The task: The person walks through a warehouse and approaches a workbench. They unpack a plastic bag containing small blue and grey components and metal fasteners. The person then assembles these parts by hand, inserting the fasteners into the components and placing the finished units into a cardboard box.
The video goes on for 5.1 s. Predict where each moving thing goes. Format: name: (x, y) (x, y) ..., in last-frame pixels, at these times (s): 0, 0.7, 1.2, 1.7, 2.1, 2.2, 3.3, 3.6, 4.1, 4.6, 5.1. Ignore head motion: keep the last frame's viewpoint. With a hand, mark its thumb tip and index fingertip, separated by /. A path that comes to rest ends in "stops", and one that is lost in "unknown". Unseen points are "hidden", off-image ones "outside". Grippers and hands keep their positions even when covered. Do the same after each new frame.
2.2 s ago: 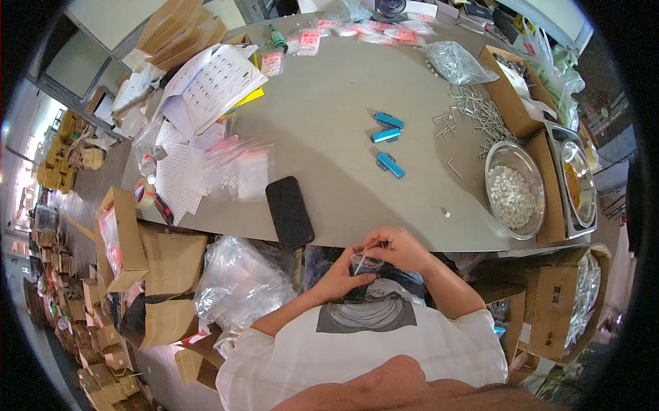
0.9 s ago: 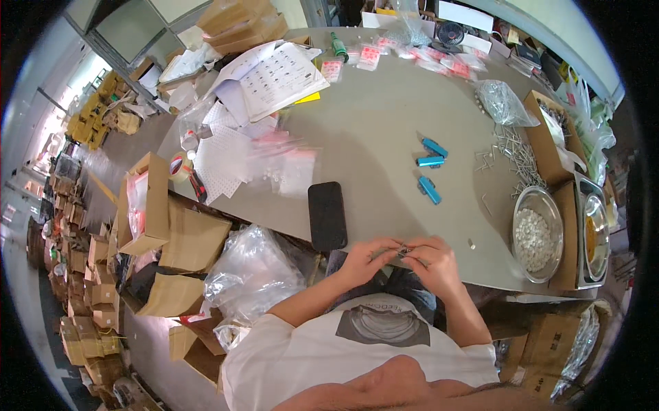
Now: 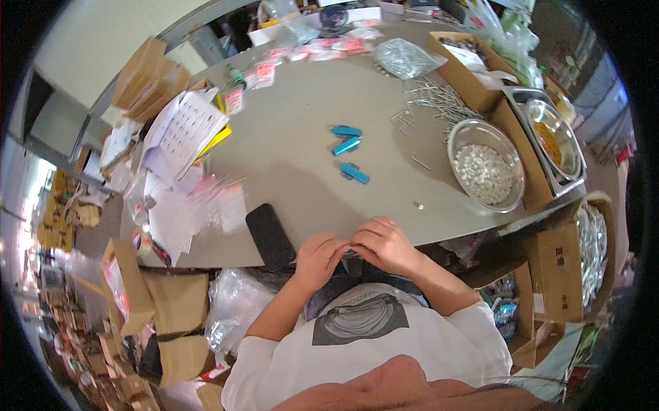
small clear bag with a part inside: (352, 259) (381, 258) hidden hidden hidden hidden hidden hidden hidden hidden hidden
blue and grey component: (347, 130) (347, 130) (348, 131) (283, 146) (219, 162) stops
blue and grey component: (346, 146) (346, 146) (351, 143) (278, 158) (224, 172) stops
blue and grey component: (354, 173) (354, 173) (356, 171) (309, 176) (249, 175) (240, 175) stops
L-shaped metal hex key: (421, 162) (421, 162) (421, 162) (421, 162) (394, 150) hidden hidden hidden hidden hidden hidden
left hand: (346, 248)/(344, 242) (367, 242)/(365, 239) (364, 157)/(350, 132) (309, 159)/(306, 143) (260, 156)/(249, 146) (283, 152)/(272, 142) (366, 131)/(361, 127) (368, 131)/(363, 127) stops
right hand: (357, 248)/(358, 240) (408, 255)/(413, 247) (520, 275)/(521, 276) (411, 228)/(413, 199) (399, 159)/(396, 150) (407, 137)/(405, 132) (381, 79)/(396, 74) (362, 74)/(375, 65) (362, 63)/(367, 58) (369, 69)/(374, 70) (384, 71)/(391, 72)

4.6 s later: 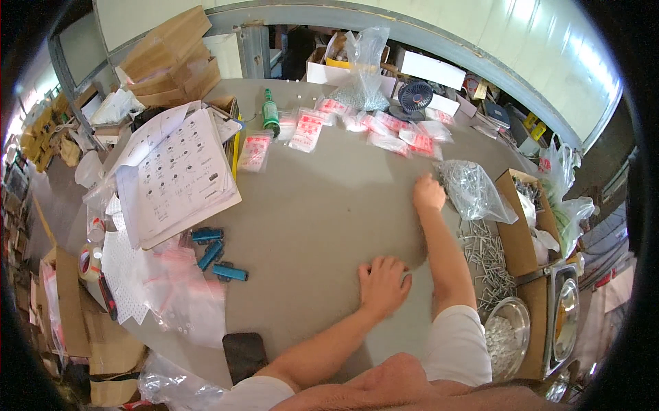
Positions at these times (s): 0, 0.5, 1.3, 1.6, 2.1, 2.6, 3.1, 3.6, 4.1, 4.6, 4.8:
right hand: (426, 179)/(429, 181) (441, 189)/(446, 192) (442, 205)/(450, 197) (445, 206)/(449, 199) (436, 212)/(442, 213) (431, 213)/(442, 219) (451, 207)/(460, 211) (536, 311)/(539, 308) (412, 322)/(436, 299) (416, 288)/(419, 268) (404, 290)/(406, 271)

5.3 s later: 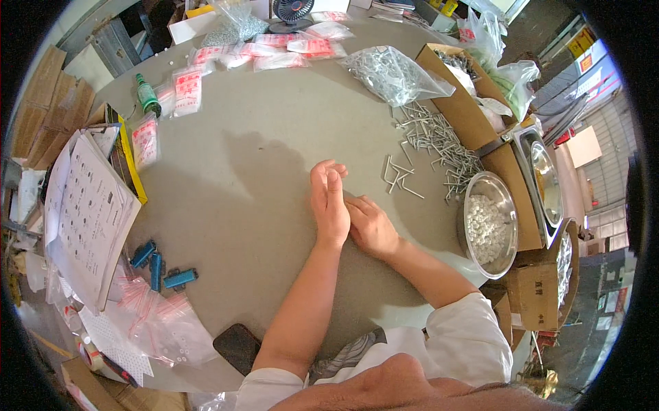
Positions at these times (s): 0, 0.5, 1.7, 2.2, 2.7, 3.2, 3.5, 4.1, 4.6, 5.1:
open cardboard box of bagged blue parts: (497, 311) (497, 311) (489, 333) (492, 338) (494, 340) (488, 333) (484, 328) (477, 330) (481, 332) (484, 337)
left hand: (332, 171)/(336, 162) (365, 181)/(358, 175) (407, 155)/(400, 143) (417, 176)/(407, 168) (419, 261)/(417, 242) (416, 306)/(421, 280) (415, 312)/(422, 286) (416, 313)/(425, 289) (410, 306)/(414, 281) (414, 304)/(415, 283)
right hand: (348, 220)/(340, 204) (494, 235)/(499, 227) (462, 349)/(473, 345) (455, 360)/(467, 353) (457, 360)/(469, 352) (455, 354)/(467, 348) (453, 352)/(469, 344) (453, 350)/(468, 343) (453, 357)/(466, 344) (455, 358)/(471, 342)

